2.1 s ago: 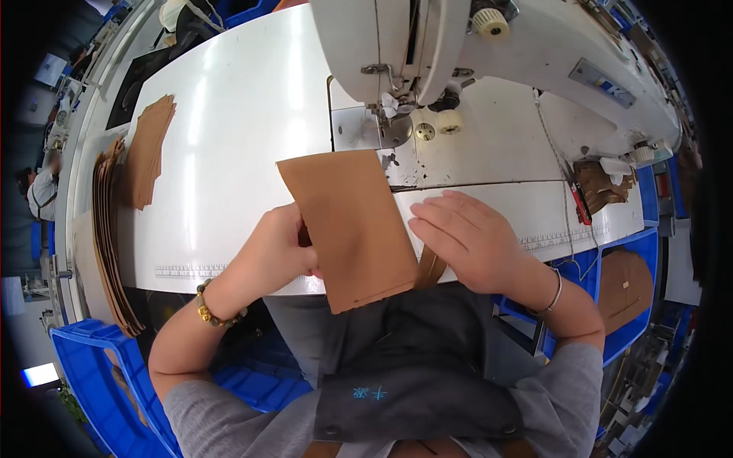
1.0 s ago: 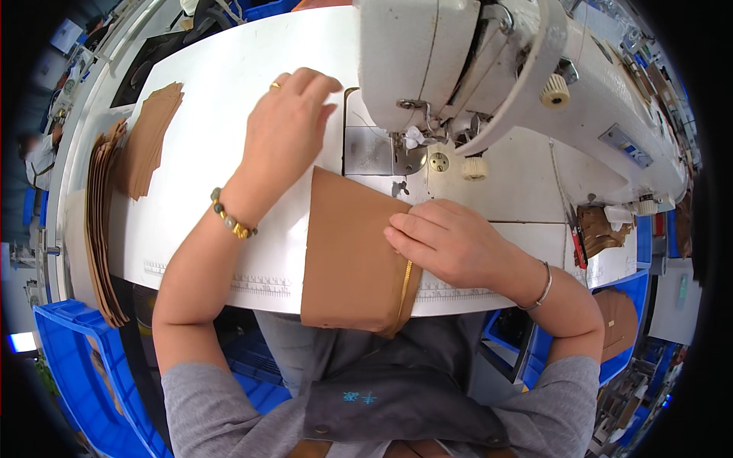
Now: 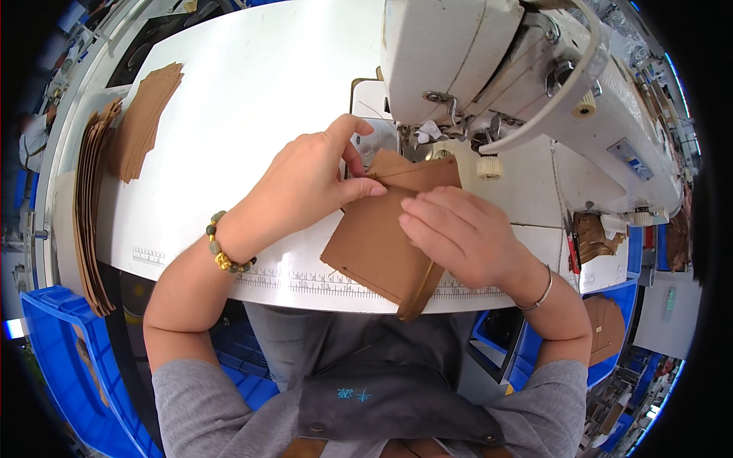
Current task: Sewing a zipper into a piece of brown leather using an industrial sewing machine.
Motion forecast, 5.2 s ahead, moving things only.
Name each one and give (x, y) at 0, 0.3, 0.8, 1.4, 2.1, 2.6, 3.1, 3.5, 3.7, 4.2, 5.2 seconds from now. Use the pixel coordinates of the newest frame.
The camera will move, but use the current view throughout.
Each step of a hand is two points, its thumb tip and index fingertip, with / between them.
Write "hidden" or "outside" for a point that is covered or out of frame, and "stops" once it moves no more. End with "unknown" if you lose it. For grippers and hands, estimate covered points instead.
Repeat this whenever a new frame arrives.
small brown rectangular lining piece: (384, 235) (398, 228) (393, 241) (395, 241) (395, 243) (395, 244) (399, 249) (411, 251) (410, 251) (415, 236) (420, 226)
brown zipper with gold teeth: (424, 284) (444, 271) (429, 273) (422, 262) (425, 261) (421, 262) (420, 258) (426, 249) (429, 249) (431, 232) (417, 356)
left hand: (374, 189)/(364, 133) (369, 211)/(357, 158) (361, 232)/(347, 199) (361, 254)/(343, 253) (358, 148)/(359, 110) (359, 195)/(341, 179) (377, 213)/(386, 177) (382, 219)/(397, 177) (382, 219)/(397, 176) (384, 197)/(403, 155) (361, 320)/(380, 302)
right hand: (424, 241)/(412, 224) (455, 228)/(439, 188) (431, 230)/(400, 203) (425, 222)/(413, 197) (408, 227)/(411, 208) (408, 227)/(399, 195) (417, 220)/(409, 195) (430, 208)/(410, 183) (435, 204)/(413, 177) (437, 186)/(417, 158) (406, 332)/(400, 303)

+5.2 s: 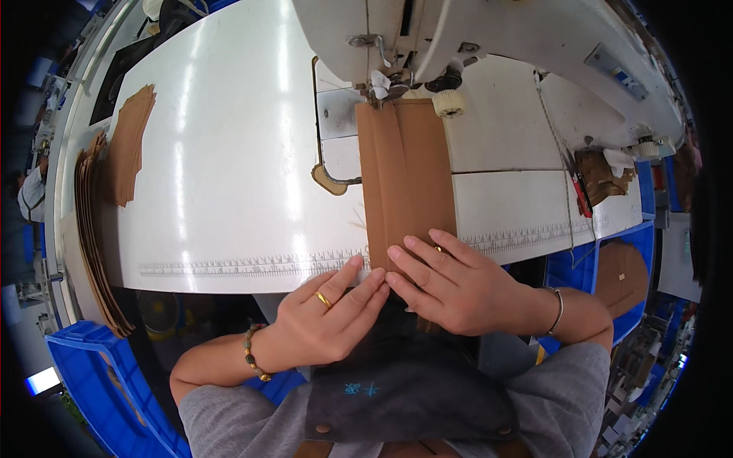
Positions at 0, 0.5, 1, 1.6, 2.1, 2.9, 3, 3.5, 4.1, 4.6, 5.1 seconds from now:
small brown rectangular lining piece: (408, 189) (410, 182) (429, 214) (435, 221) (430, 214) (430, 215) (431, 216) (429, 215) (432, 218) (432, 210) (434, 210)
brown zipper with gold teeth: (427, 326) (434, 331) (400, 198) (398, 198) (395, 194) (395, 198) (395, 199) (394, 196) (402, 197) (402, 189) (405, 191)
left hand: (363, 296)/(379, 275) (382, 191)/(377, 126) (375, 209)/(377, 132) (370, 212)/(370, 135) (369, 212)/(370, 135) (368, 216)/(370, 139) (368, 218)/(370, 142) (371, 207)/(367, 130) (377, 209)/(376, 131) (381, 199)/(377, 123) (374, 209)/(392, 147)
right hand: (413, 303)/(401, 273) (415, 311)/(406, 275) (404, 189)/(391, 173) (400, 187)/(396, 174) (398, 163)/(390, 142) (403, 183)/(387, 140) (404, 188)/(388, 144) (403, 185)/(386, 131) (411, 187)/(396, 134) (410, 178)/(395, 128) (412, 181)/(398, 133)

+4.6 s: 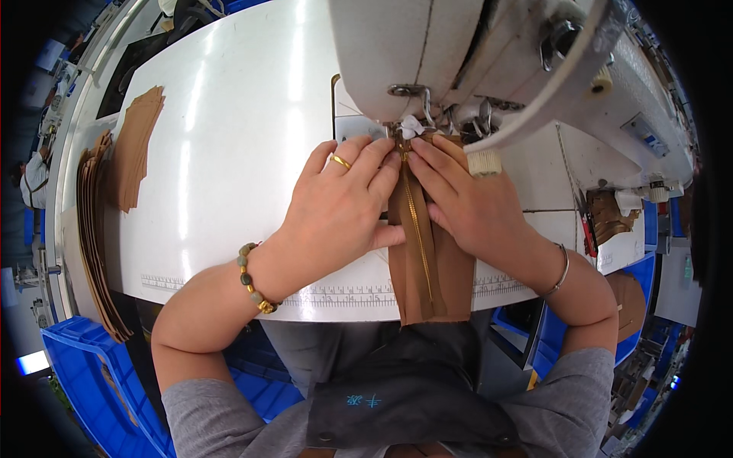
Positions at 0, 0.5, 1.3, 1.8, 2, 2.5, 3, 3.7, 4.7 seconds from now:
small brown rectangular lining piece: (444, 246) (446, 246) (442, 220) (442, 217) (443, 217) (442, 259) (430, 225) stops
left hand: (393, 231)/(396, 155) (385, 240)/(411, 181) (381, 280)/(402, 236) (387, 286)/(405, 246) (388, 287)/(406, 248) (397, 292)/(405, 249) (398, 318)/(408, 293) (389, 316)/(405, 308) (87, 258)/(87, 258)
right hand: (424, 211)/(414, 160) (426, 215)/(417, 166) (415, 318)/(407, 311) (419, 321)/(408, 314) (419, 321)/(409, 313) (410, 243)/(415, 201) (398, 256)/(397, 174) (405, 274)/(395, 171) (418, 274)/(406, 166)

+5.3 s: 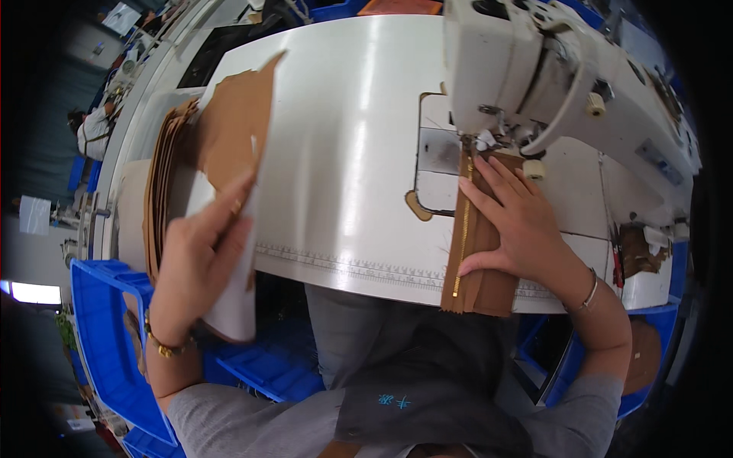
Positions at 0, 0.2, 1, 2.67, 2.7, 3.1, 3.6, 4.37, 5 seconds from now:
small brown rectangular lining piece: (483, 235) (481, 282) (506, 301) hidden hidden hidden hidden hidden hidden
brown zipper with gold teeth: (465, 227) (456, 269) (453, 288) (461, 255) (462, 255) (464, 224) stops
large brown leather panel with slot: (246, 195) (388, 248) (422, 275) (428, 257) (428, 254) (428, 236) (429, 233) stops
left hand: (238, 226)/(243, 178) (377, 327)/(417, 271) (441, 220)/(455, 173) (444, 181)/(454, 148) (444, 176)/(452, 144) (440, 145)/(440, 119) (441, 193)/(453, 157) (440, 188)/(460, 160) (436, 193)/(461, 166)
right hand: (458, 273)/(471, 181) (456, 272)/(466, 181) (455, 270)/(468, 189) (470, 238)/(472, 192) (471, 239)/(471, 193) (477, 238)/(467, 191) stops

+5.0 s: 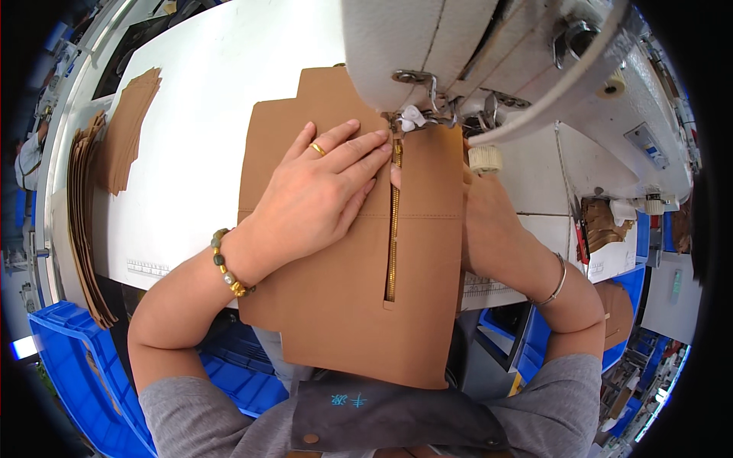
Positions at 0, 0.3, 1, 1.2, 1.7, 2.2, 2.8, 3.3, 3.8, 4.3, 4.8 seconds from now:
small brown rectangular lining piece: hidden hidden (454, 295) (454, 296) (457, 296) (457, 296) (458, 296) (455, 296) (459, 292) (456, 280) (453, 283)
left hand: (360, 182)/(388, 147) (360, 180)/(386, 145) (352, 190)/(381, 149) (354, 183)/(382, 148) (354, 180)/(386, 143) (355, 181)/(386, 149) (359, 176)/(388, 147) (358, 171)/(386, 144) (359, 175)/(388, 145) (380, 186)/(388, 152) (380, 190)/(386, 145)
right hand: (415, 222)/(394, 172) (417, 223)/(396, 174) (414, 221)/(395, 171) (412, 222)/(394, 172) (414, 222)/(393, 174) (414, 222)/(395, 175) (417, 221)/(395, 175) (413, 223)/(396, 175) (426, 220)/(405, 176) (414, 193)/(422, 151) (409, 206)/(414, 153)

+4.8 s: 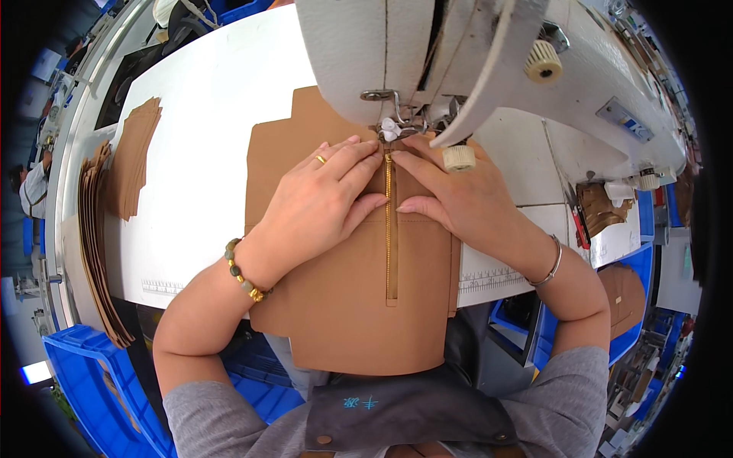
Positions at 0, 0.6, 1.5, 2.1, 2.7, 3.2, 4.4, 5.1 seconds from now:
small brown rectangular lining piece: (454, 281) (460, 276) (459, 197) (460, 199) (465, 246) (464, 245) (463, 274) (464, 275)
left hand: (376, 198)/(378, 156) (377, 199)/(378, 155) (390, 196)/(384, 158) (391, 198)/(385, 160) (390, 211)/(377, 158) (386, 213)/(372, 157) (384, 215)/(389, 177) (381, 216)/(388, 176)

